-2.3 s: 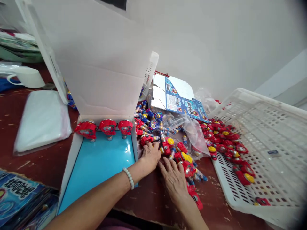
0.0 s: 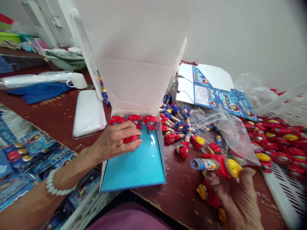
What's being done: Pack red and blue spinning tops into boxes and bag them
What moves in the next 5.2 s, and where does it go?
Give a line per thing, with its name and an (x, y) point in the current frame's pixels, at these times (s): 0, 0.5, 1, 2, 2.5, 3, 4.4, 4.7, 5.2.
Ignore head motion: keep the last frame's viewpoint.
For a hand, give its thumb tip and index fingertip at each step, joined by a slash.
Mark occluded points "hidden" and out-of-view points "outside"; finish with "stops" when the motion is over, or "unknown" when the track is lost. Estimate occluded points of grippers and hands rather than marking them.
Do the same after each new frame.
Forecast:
red spinning top: (131, 137) (129, 133) (131, 134) (136, 137) (134, 132) stops
red spinning top: (221, 166) (219, 173) (213, 172) (137, 160) (140, 154) (132, 157) (127, 155) (134, 150) (134, 150)
left hand: (139, 139)/(142, 135) (135, 130)/(136, 128) unknown
right hand: (247, 166)/(227, 158) (242, 165)/(221, 154) (233, 166)/(215, 154) (120, 166)/(130, 148) (121, 169)/(122, 136) (119, 174)/(114, 144) (120, 163)/(112, 145) (153, 145)/(154, 125) (206, 168)/(211, 156)

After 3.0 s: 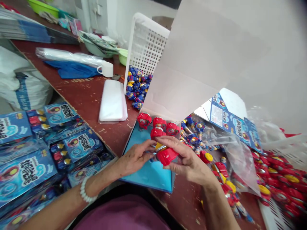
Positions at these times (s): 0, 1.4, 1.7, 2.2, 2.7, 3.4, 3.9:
red spinning top: (166, 155) (151, 151) (158, 148) stops
blue spinning top: hidden hidden hidden hidden hidden (202, 127) (220, 131)
right hand: (163, 166)/(158, 139) (150, 157)/(147, 138) (186, 149)/(188, 132) (214, 183)/(220, 174) (240, 175)/(245, 168) (197, 142)/(194, 131) (213, 133)/(224, 123)

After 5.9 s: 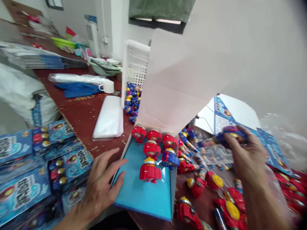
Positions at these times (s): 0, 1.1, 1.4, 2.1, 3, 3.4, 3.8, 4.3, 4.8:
blue display box with white lid: (151, 153) (141, 160) (142, 162) (149, 155) stops
blue spinning top: hidden hidden hidden hidden (200, 131) (166, 164) (102, 168) (94, 159) (107, 173)
blue spinning top: hidden hidden hidden hidden hidden hidden hidden (185, 138) (196, 141)
left hand: (120, 171)/(126, 163) (115, 166)/(115, 150) (115, 166)/(115, 150) (118, 166)/(116, 149) (142, 151)/(149, 139) (166, 197)/(152, 142) (121, 176)/(103, 140) (102, 164)/(104, 146) (119, 180)/(124, 165)

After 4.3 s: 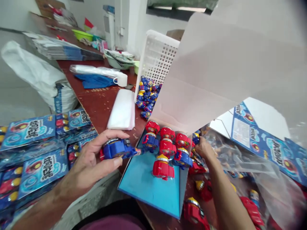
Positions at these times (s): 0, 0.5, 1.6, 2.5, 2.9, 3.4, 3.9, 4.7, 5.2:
blue spinning top: (118, 149) (127, 164) (140, 162) (148, 163) stops
blue spinning top: (197, 138) (210, 143) (248, 196) (245, 219) (195, 194) (186, 180) stops
blue spinning top: hidden hidden hidden hidden hidden hidden (202, 119) (225, 171) (176, 180)
left hand: (123, 155)/(123, 137) (135, 172)/(140, 158) (144, 167)/(147, 138) (161, 201)/(181, 188) (161, 171)/(173, 163) (159, 170)/(174, 162) (153, 169)/(170, 162) (180, 200)/(191, 160) unknown
right hand: (195, 144)/(198, 138) (211, 151)/(218, 139) (225, 192)/(240, 170) outside/(257, 198) (188, 199)/(201, 181) (200, 180)/(194, 162) (187, 126)/(188, 123) (233, 198)/(233, 177) (202, 140)/(199, 136)

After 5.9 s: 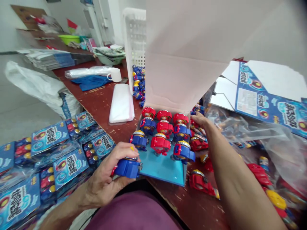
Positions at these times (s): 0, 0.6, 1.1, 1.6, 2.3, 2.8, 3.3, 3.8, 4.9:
blue spinning top: (127, 168) (133, 161) (136, 149) stops
blue spinning top: (198, 111) (245, 104) (214, 200) (199, 211) (188, 180) (182, 163) stops
red spinning top: (201, 182) (201, 182) hidden hidden hidden (201, 182) (228, 188) (186, 197) (160, 162)
left hand: (132, 173)/(136, 156) (136, 167)/(143, 152) outside/(167, 205) (160, 229)/(172, 207) (158, 184)/(161, 182) (158, 186)/(162, 180) (170, 207)/(176, 185) (164, 213)/(176, 194) (140, 153)/(147, 144)
right hand: (188, 113)/(190, 115) (230, 112)/(232, 111) (190, 229)/(187, 190) outside/(207, 188) (183, 188)/(185, 165) (208, 187)/(209, 169) (223, 198)/(243, 177) (183, 223)/(185, 187) (160, 171)/(155, 155)

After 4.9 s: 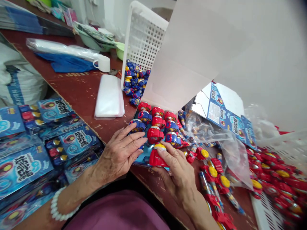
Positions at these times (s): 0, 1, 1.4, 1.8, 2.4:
blue display box with white lid: (156, 127) (156, 127) (159, 123) (160, 134) (157, 138)
left hand: (139, 149)/(147, 140) (151, 159)/(163, 146) (147, 118)/(150, 93) (147, 68)/(153, 81) (144, 120)/(148, 100)
right hand: (160, 164)/(158, 149) (179, 142)/(190, 126) (220, 85)/(213, 84) (230, 103)/(207, 112) (187, 137)/(188, 121)

